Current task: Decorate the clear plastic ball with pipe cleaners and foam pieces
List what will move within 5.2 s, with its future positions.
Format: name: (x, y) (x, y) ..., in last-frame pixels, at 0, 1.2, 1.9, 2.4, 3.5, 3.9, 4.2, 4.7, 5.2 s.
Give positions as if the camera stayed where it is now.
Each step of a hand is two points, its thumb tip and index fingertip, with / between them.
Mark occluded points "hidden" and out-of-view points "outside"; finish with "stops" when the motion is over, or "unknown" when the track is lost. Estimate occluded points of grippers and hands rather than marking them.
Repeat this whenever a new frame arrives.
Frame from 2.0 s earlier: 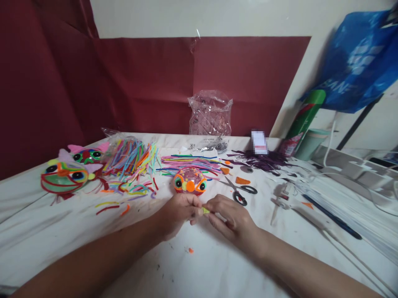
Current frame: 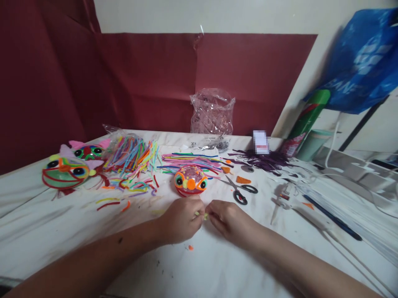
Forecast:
yellow pipe cleaner with coiled end: (205, 216) (204, 199) (204, 216) (205, 201) (205, 201) (205, 215) (205, 208) (205, 200) (205, 203)
left hand: (199, 214)/(200, 220) (200, 202)/(200, 208) (199, 211)/(198, 220) (201, 203)/(199, 210) (200, 201)/(198, 208) (199, 215)/(198, 221) (199, 211)/(199, 217) (203, 204)/(201, 210) (206, 206)/(200, 210)
right hand: (209, 214)/(208, 220) (205, 207)/(204, 210) (210, 217)/(206, 225) (205, 202)/(206, 209) (205, 204)/(206, 207) (213, 218)/(212, 224) (209, 213)/(210, 219) (207, 202)/(208, 210) (206, 207)/(209, 212)

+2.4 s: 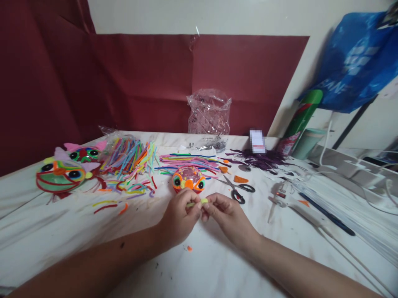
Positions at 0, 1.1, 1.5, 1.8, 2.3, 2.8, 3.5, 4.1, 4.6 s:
yellow pipe cleaner with coiled end: (203, 201) (202, 201) (203, 216) (202, 209) (203, 200) (203, 203) (203, 204) (183, 190) (175, 186)
left hand: (198, 203)/(197, 211) (198, 201)/(196, 208) (197, 216)/(196, 221) (197, 212)/(197, 217) (201, 205)/(199, 211) (203, 206)/(198, 211) (203, 208)/(198, 211) (186, 192)/(182, 197) (178, 189)/(174, 193)
right hand: (203, 203)/(203, 210) (203, 205)/(203, 207) (211, 218)/(210, 224) (207, 213)/(208, 219) (204, 202)/(206, 211) (204, 208)/(207, 212) (202, 207)/(201, 207) (201, 203)/(198, 201) (198, 209)/(192, 205)

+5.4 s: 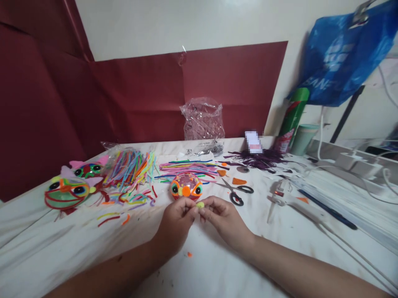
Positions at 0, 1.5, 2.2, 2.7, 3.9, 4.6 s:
yellow pipe cleaner with coiled end: (200, 204) (200, 221) (197, 212) (199, 223) (196, 217) (194, 215)
left hand: (198, 210)/(197, 218) (195, 221)/(193, 229) (196, 217)/(193, 222) (194, 223)/(194, 231) (194, 220)/(189, 229) (197, 217)/(194, 223)
right hand: (199, 209)/(199, 211) (206, 222)/(203, 229) (197, 212)/(200, 220) (205, 222)/(202, 229) (204, 223)/(204, 230) (199, 216)/(205, 227)

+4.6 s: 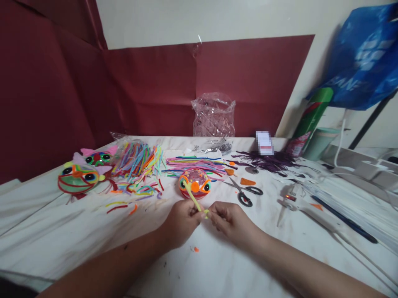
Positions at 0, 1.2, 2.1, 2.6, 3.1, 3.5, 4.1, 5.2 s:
yellow pipe cleaner with coiled end: (203, 210) (202, 203) (204, 214) (202, 211) (200, 212) (177, 186) (186, 185) (206, 199)
left hand: (206, 213)/(202, 218) (206, 206)/(199, 213) (203, 216)/(204, 224) (201, 214)/(202, 222) (198, 215)/(197, 222) (179, 189)/(175, 191) (187, 187)/(185, 189) (209, 202)/(206, 208)
right hand: (207, 212)/(213, 223) (206, 212)/(205, 210) (212, 218)/(208, 225) (206, 213)/(210, 223) (209, 216)/(206, 222) (212, 206)/(208, 209) (214, 207)/(210, 211) (213, 200)/(213, 212)

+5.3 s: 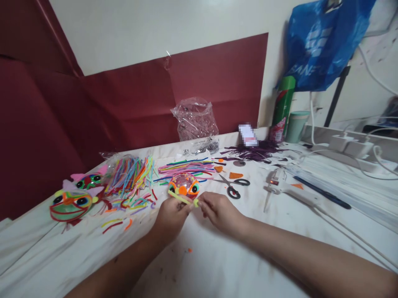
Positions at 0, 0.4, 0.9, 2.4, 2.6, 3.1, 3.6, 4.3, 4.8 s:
yellow pipe cleaner with coiled end: (192, 203) (192, 205) (194, 203) (191, 204) (190, 206) (194, 212) (195, 215) (188, 205) (188, 204)
left hand: (194, 204)/(193, 210) (194, 205)/(193, 209) (192, 206)/(189, 212) (184, 202)/(183, 209) (185, 208)/(184, 212) (191, 211)/(192, 218) (191, 215)/(192, 221) (186, 207)/(183, 212) (185, 208)/(183, 211)
right hand: (200, 203)/(202, 213) (198, 206)/(200, 216) (199, 205)/(204, 213) (195, 203)/(198, 210) (198, 211)/(192, 208) (197, 212)/(194, 222) (200, 212)/(200, 222) (228, 187)/(230, 187) (240, 188)/(239, 184)

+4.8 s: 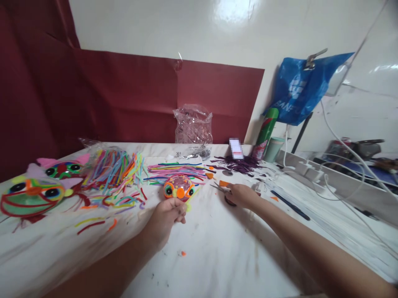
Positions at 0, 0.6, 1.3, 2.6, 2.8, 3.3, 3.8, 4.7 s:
yellow pipe cleaner with coiled end: (188, 205) (191, 209) (200, 230) (192, 211) (196, 216) (196, 212) (196, 212) (200, 226)
black-handled scissors: (225, 191) (243, 213) (216, 240) (223, 200) stops
left hand: (186, 209)/(183, 212) (190, 208)/(186, 214) (199, 229)/(198, 226) (190, 209)/(189, 214) (193, 214)/(190, 221) (197, 217)/(195, 221) (195, 215)/(191, 225) (201, 225)/(197, 232)
right hand: (230, 195)/(228, 192) (243, 220)/(236, 208) (216, 256)/(209, 244) (223, 198)/(219, 197) (202, 219)/(200, 220) (199, 211)/(204, 223) (198, 216)/(198, 228) (204, 215)/(205, 225)

